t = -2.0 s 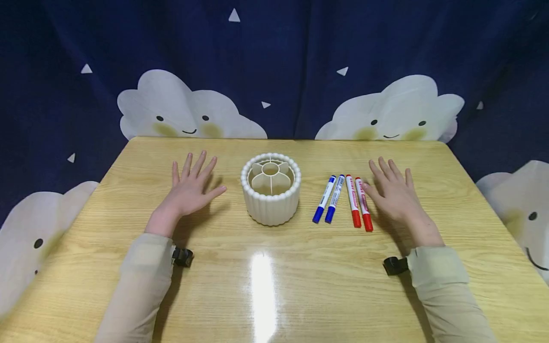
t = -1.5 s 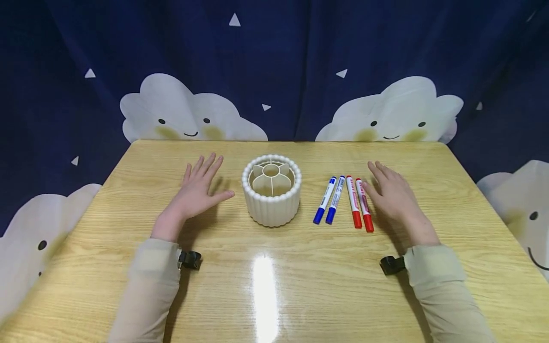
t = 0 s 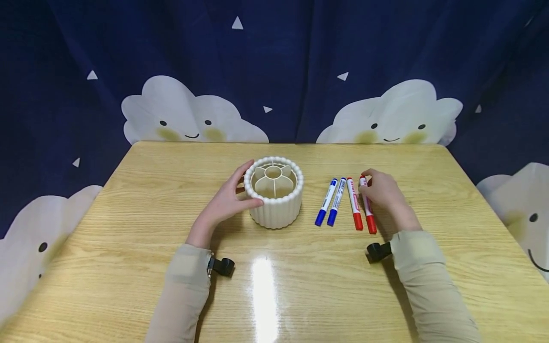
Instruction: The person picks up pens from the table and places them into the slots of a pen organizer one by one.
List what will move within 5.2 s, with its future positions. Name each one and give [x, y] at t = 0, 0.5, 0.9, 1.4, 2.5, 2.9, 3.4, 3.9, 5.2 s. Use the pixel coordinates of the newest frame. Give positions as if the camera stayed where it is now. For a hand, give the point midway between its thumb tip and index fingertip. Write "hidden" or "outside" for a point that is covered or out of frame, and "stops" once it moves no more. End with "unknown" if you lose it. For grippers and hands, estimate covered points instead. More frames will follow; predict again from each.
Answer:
red-capped white marker: [368, 205] [362, 185] [351, 171] [333, 154] [297, 138] [287, 156] [284, 164] [285, 161] [290, 161]
right hand: [364, 179] [362, 160] [355, 146] [341, 128] [306, 114] [292, 136] [287, 153] [286, 156] [347, 173]

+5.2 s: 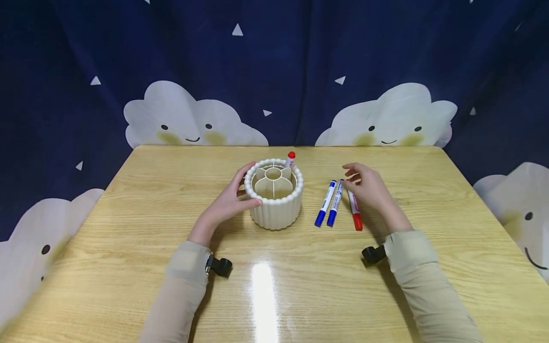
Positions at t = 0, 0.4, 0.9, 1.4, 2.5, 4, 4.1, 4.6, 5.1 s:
red-capped white marker: [354, 205] [355, 205] [353, 204] [350, 198] [332, 182] [303, 138] [300, 136] [284, 131] [271, 144]
right hand: [345, 174] [348, 182] [349, 181] [346, 175] [330, 159] [310, 118] [308, 114] [292, 108] [274, 125]

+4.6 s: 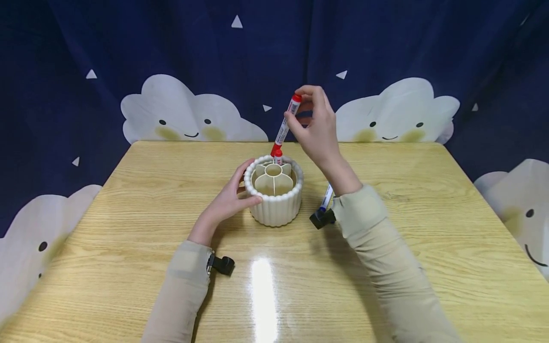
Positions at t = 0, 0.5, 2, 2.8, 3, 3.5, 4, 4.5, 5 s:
red-capped white marker: [285, 126] [272, 139] [269, 156] stops
right hand: [293, 103] [274, 121] [269, 150] [302, 150] [313, 150] [333, 160] [340, 174] [341, 179] [343, 178]

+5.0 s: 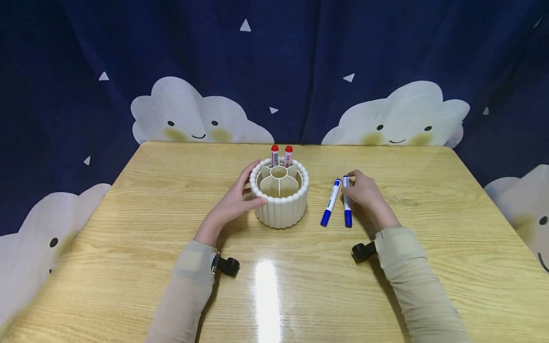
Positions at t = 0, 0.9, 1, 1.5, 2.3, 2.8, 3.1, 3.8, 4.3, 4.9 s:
blue-capped white marker: [347, 201] [338, 182] [337, 182] [325, 173] [314, 152] [309, 147] [305, 155] [297, 168] stops
right hand: [349, 181] [343, 162] [341, 160] [329, 149] [321, 127] [317, 124] [311, 134] [301, 153] [298, 161] [309, 157]

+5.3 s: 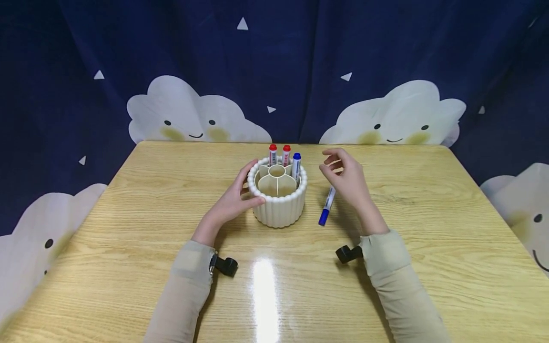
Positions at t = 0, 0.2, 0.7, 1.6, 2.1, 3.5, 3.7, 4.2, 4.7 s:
blue-capped white marker: [329, 202] [329, 202] [329, 202] [331, 203] [335, 198] [326, 173] [325, 169] [315, 160] [305, 154]
right hand: [324, 159] [330, 164] [336, 173] [336, 181] [340, 177] [331, 150] [329, 145] [322, 136] [315, 132]

